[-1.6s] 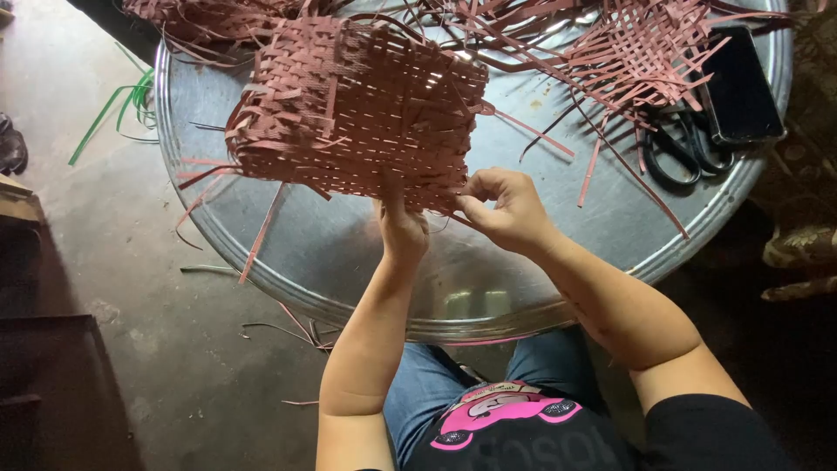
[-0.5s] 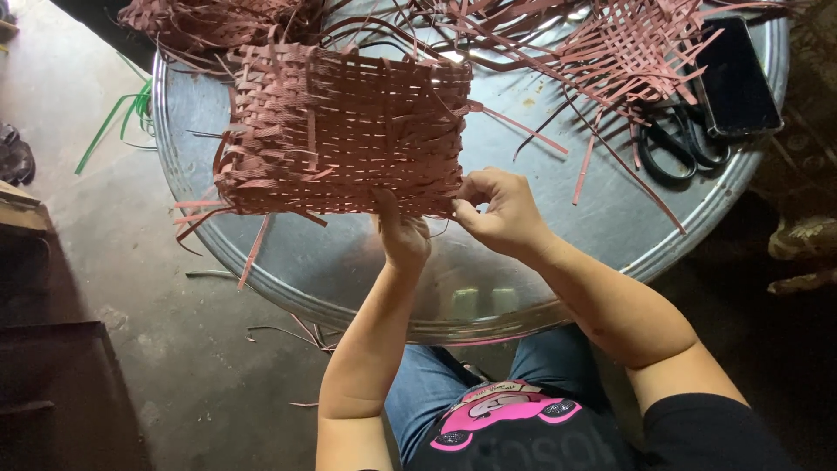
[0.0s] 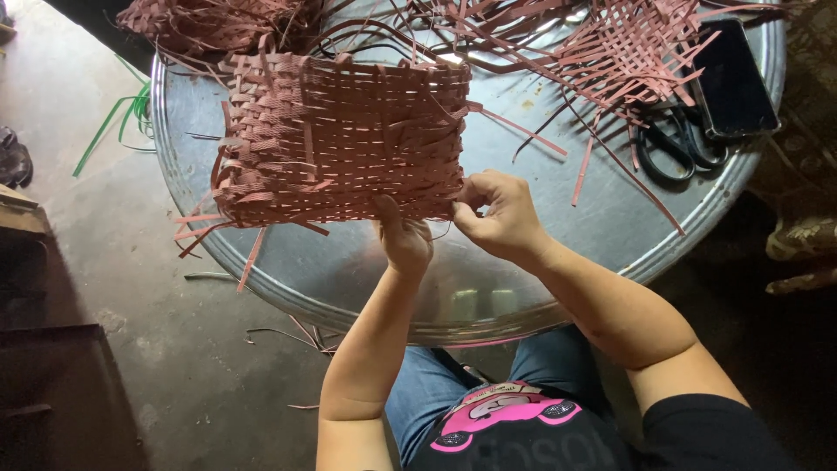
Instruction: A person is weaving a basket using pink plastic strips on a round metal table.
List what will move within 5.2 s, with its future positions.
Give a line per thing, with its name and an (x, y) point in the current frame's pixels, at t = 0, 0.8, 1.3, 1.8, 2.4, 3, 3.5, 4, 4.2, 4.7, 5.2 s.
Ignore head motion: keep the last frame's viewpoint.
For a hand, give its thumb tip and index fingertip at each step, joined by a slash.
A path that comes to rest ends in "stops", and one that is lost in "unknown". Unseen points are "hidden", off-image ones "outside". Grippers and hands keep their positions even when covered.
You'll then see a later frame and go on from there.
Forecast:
pink woven basket: (340, 140) (339, 136) (344, 132) (349, 127) (354, 120) (355, 130) (352, 137) (350, 133) (376, 108) (382, 109) (375, 114)
left hand: (373, 186)/(357, 159) (367, 187)/(356, 157) (369, 181)/(368, 152) (385, 174)/(382, 154) (393, 164)/(394, 155) (410, 176)/(412, 178) (403, 178)/(401, 163) (414, 175)/(411, 158) (427, 187)/(424, 157) (450, 179)/(420, 147) (433, 175)/(413, 153)
right hand: (458, 204)/(457, 208) (452, 205)/(452, 210) (451, 198)/(455, 205) (446, 195)/(450, 204) (437, 202)/(439, 207) (446, 200)/(448, 206) (446, 197)/(450, 206) (438, 191)/(448, 201) (449, 181)/(454, 184) (446, 178)/(447, 180) (449, 179)/(447, 178)

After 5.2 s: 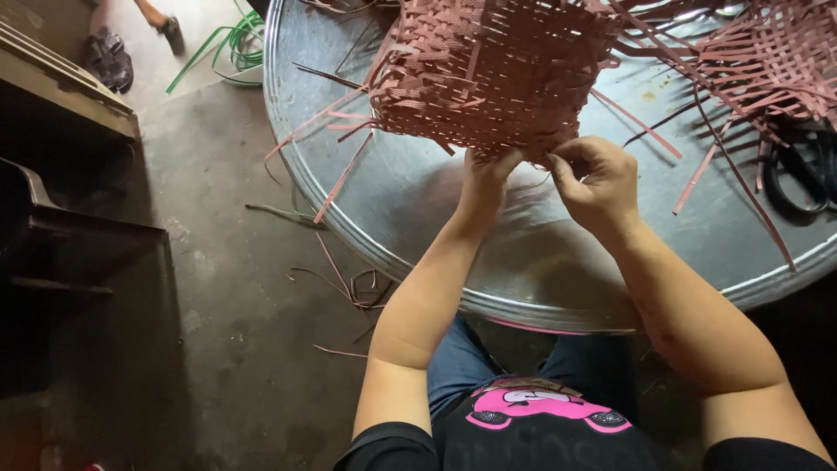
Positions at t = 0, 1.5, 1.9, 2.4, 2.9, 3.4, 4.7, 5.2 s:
pink woven basket: (494, 72) (493, 68) (495, 67) (497, 81) (494, 86) (487, 103) (474, 75) (478, 77)
left hand: (536, 147)/(520, 121) (536, 139)/(523, 124) (541, 142)/(537, 126) (548, 155)/(547, 137) (544, 157)/(551, 145) (526, 171)/(537, 167) (522, 145)/(517, 120) (527, 151)/(516, 119)
right hand: (553, 155)/(552, 153) (560, 157)/(559, 159) (561, 156)/(560, 159) (562, 160)/(567, 165) (567, 159)/(565, 166) (570, 163)/(570, 168) (575, 151)/(581, 138) (570, 151)/(578, 149)

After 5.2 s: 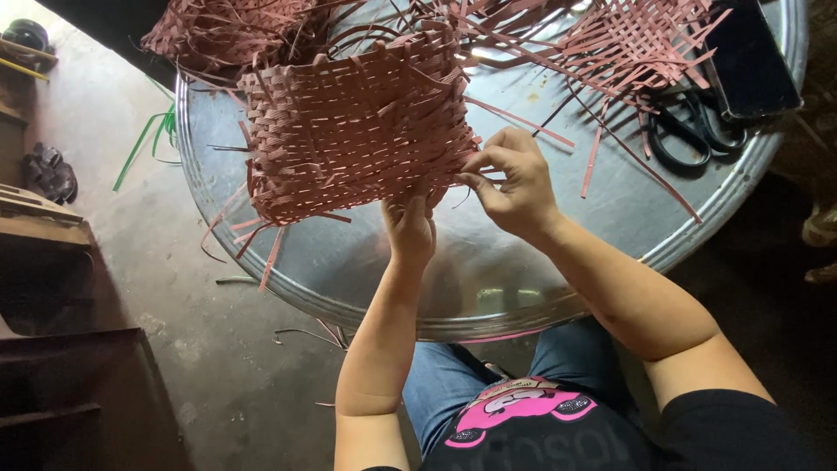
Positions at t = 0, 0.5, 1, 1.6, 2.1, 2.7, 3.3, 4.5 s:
pink woven basket: (357, 128) (351, 138) (348, 134) (338, 134) (352, 138) (350, 138) (331, 129) (356, 256)
left hand: (428, 179)/(409, 154) (428, 190)/(417, 169) (369, 167)/(380, 146) (374, 167)/(370, 144) (394, 164)/(392, 149) (395, 163)/(389, 144) (338, 160)/(364, 133) (363, 183)/(364, 148)
right hand: (458, 173)/(464, 170) (455, 175)/(463, 179) (460, 185)/(464, 174) (448, 177)/(447, 178) (448, 173)/(451, 177) (452, 178)/(453, 183) (472, 160)/(470, 159) (452, 186)/(460, 201)

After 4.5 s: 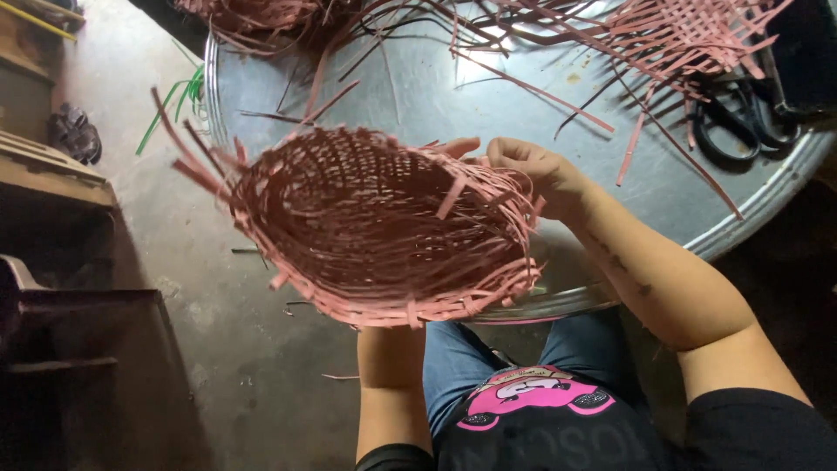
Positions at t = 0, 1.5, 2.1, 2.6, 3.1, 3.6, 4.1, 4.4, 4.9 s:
pink woven basket: (386, 225) (467, 62) (417, 88) (420, 78) (418, 93) (426, 107) (420, 115) (423, 109) (423, 108)
left hand: (397, 151)/(402, 115) (403, 135)/(364, 116) (437, 136)/(422, 129) (430, 135)/(412, 113) (463, 163)/(460, 147) (486, 177)/(487, 173) (492, 162)/(494, 161) (474, 164)/(477, 167) (471, 178)/(471, 173)
right hand: (491, 159)/(497, 175) (529, 117)/(525, 122) (510, 124)/(509, 134) (509, 121)/(513, 128) (530, 116)/(531, 125) (540, 120)/(538, 126) (537, 117)/(538, 118) (547, 105)/(546, 92) (541, 135)/(537, 109)

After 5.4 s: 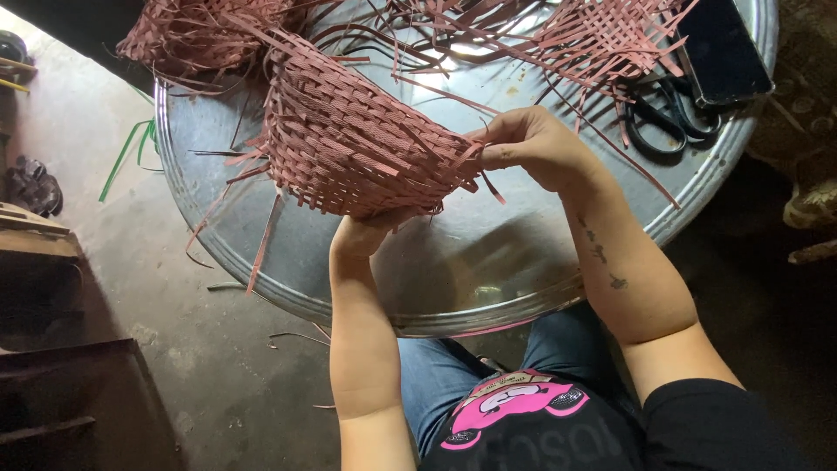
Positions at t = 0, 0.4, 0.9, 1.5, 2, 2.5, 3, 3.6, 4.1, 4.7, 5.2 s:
pink woven basket: (360, 137) (359, 139) (368, 140) (369, 137) (370, 142) (366, 150) (367, 151) (355, 143) (408, 168) (433, 140) (412, 139)
left hand: (430, 200)/(426, 192) (434, 193)/(435, 196) (418, 205)/(425, 189) (424, 205)/(419, 189) (408, 210)/(408, 182) (410, 204)/(415, 195) (398, 204)/(401, 181) (424, 185)/(417, 166) (451, 201)/(443, 170) (468, 225)/(459, 179) (415, 203)/(418, 172)
right hand: (473, 162)/(466, 141) (460, 144)/(464, 136) (461, 144)/(458, 127) (461, 148)/(459, 142) (461, 143)/(463, 133) (456, 163)/(456, 159) (507, 108)/(498, 103) (531, 95)/(527, 90) (466, 146)/(474, 29) (514, 102)/(509, 97) (492, 130)/(474, 114)

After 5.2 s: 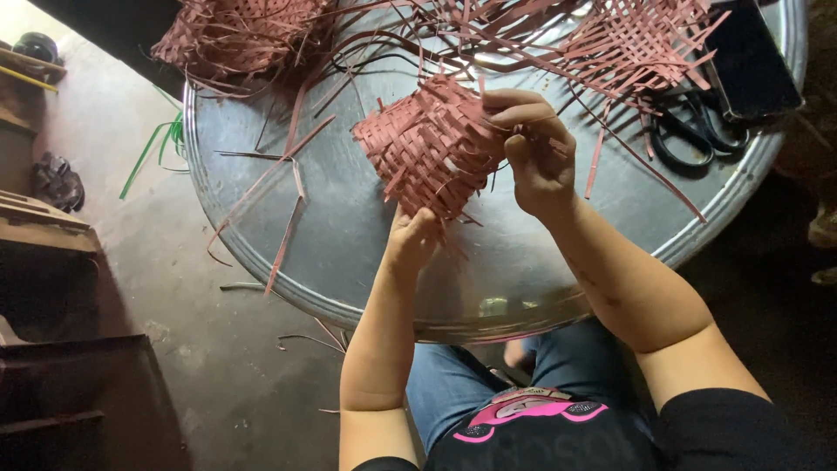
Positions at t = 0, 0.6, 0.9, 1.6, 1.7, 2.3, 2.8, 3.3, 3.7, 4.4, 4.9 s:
pink woven basket: (432, 147) (398, 141) (398, 135) (400, 136) (401, 136) (391, 135) (391, 131) (392, 132) (397, 132) (387, 131) (371, 127)
left hand: (431, 209)/(435, 179) (406, 194)/(401, 160) (414, 200)/(404, 167) (417, 212)/(411, 180) (422, 213)/(413, 173) (412, 221)/(403, 196) (427, 210)/(410, 174) (435, 202)/(427, 188) (427, 203)/(423, 193) (433, 207)/(429, 189) (426, 191)/(417, 174)
right hand: (514, 140)/(496, 124) (492, 153)/(497, 120) (487, 165)/(492, 154) (477, 169)/(480, 161) (474, 182)/(485, 166) (488, 169)/(500, 176) (491, 182)/(498, 186) (492, 175)/(492, 179) (492, 161)/(492, 161) (487, 159)/(497, 157) (517, 117)/(527, 103)

